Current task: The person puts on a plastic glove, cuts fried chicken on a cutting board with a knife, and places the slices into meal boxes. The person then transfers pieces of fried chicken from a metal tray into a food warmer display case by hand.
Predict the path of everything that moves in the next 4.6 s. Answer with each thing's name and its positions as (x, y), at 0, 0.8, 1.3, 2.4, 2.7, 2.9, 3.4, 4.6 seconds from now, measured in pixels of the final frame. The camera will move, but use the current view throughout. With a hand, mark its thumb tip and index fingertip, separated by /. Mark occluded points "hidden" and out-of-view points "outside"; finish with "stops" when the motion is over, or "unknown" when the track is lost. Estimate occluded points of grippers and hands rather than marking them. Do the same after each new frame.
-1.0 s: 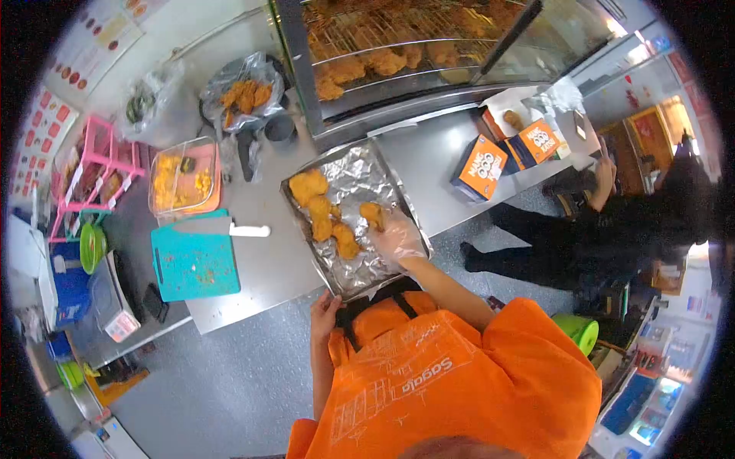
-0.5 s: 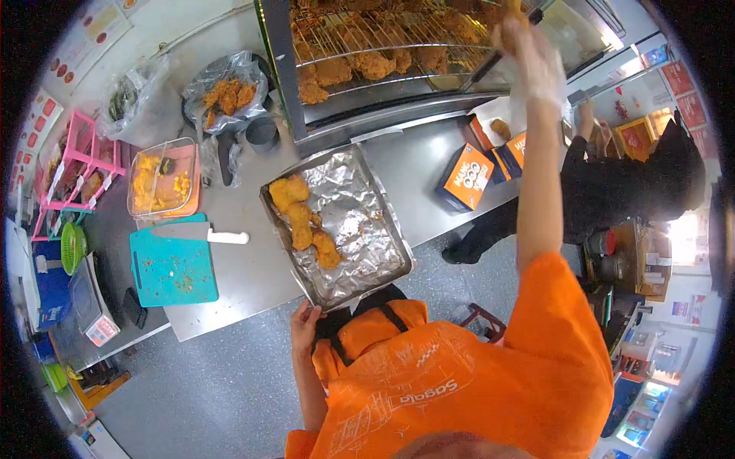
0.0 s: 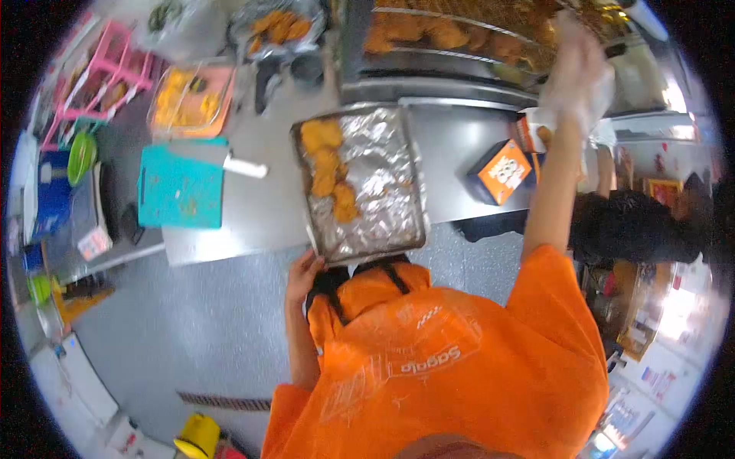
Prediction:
oblong fried chicken piece: (325, 171) (403, 133) hidden hidden hidden hidden hidden hidden
curved fried chicken piece: (345, 203) (345, 203) (345, 203) (484, 118) hidden hidden hidden hidden
left hand: (321, 259)/(323, 253) (318, 258)/(320, 249) (321, 255)/(318, 247) (333, 251)/(332, 241) (337, 253)/(338, 244) (339, 252)/(340, 245) (338, 262)/(337, 250) (335, 264)/(331, 254)
right hand: (538, 42)/(544, 31) (414, 158)/(417, 134) (590, 16)/(591, 7) (506, 139)/(495, 134) (605, 25)/(608, 22) (589, 3)/(594, 2) (366, 140)/(374, 121) outside

